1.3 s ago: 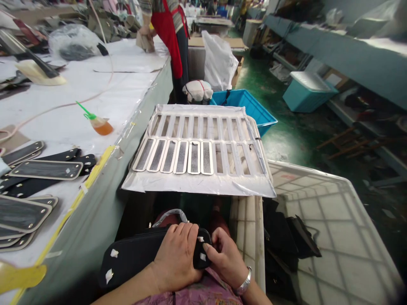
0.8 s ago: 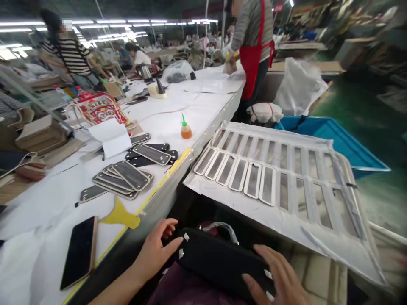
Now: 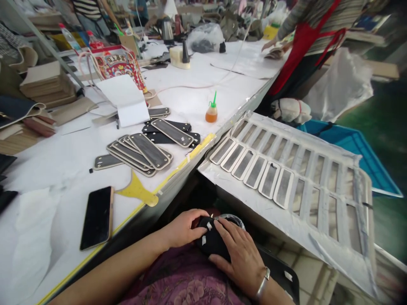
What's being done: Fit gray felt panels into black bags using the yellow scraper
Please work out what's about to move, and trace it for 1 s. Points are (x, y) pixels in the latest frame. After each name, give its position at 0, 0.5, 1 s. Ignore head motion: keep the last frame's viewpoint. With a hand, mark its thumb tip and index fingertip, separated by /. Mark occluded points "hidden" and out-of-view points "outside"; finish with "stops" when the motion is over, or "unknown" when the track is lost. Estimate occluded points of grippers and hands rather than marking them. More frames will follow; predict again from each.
black bag with cream interior: (238, 256) (235, 254) (249, 266)
left hand: (206, 230)/(212, 219) (207, 242)/(214, 214) (232, 279)/(243, 240)
right hand: (213, 252)/(214, 222) (243, 255)/(247, 232) (265, 252)/(268, 261)

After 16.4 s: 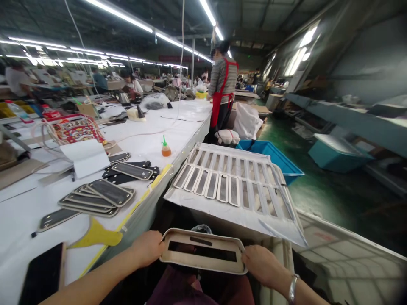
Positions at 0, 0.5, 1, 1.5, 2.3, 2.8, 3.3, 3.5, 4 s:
black bag with cream interior: (203, 254) (199, 239) stops
gray felt panel with cream border: (233, 191) (233, 191) (236, 188) (234, 184) (235, 150) (248, 164) (231, 165) (225, 200) (214, 224)
right hand: (245, 261)/(244, 269) (237, 203)/(238, 210) (232, 194)/(228, 197) (238, 188)/(239, 193) (258, 172)/(259, 181) (250, 184)/(244, 201) unknown

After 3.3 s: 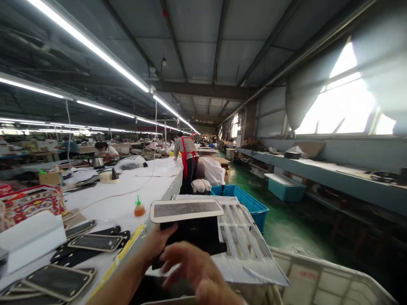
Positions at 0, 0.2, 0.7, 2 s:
black bag with cream interior: (170, 302) (170, 302) (170, 302) outside
gray felt panel with cream border: (186, 209) (181, 234) (181, 266) outside
left hand: (175, 223)/(176, 218) (176, 254)/(178, 247) (151, 297)/(155, 301) outside/(131, 303)
right hand: (191, 277)/(164, 245) (196, 267)/(198, 218) (202, 292)/(194, 252) outside

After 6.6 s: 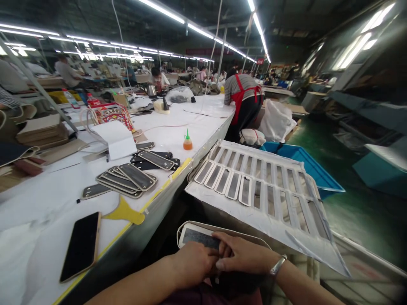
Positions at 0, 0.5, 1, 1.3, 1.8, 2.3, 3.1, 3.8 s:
gray felt panel with cream border: (219, 245) (218, 245) (222, 243) (223, 245) (224, 250) (220, 250) (229, 250) (226, 248)
right hand: (217, 273)/(208, 237) (214, 278)/(207, 231) (207, 286)/(199, 235) (209, 291)/(201, 239) (266, 255)/(270, 238) (271, 280)/(266, 281) (279, 277)/(274, 294) (253, 259)/(255, 244)

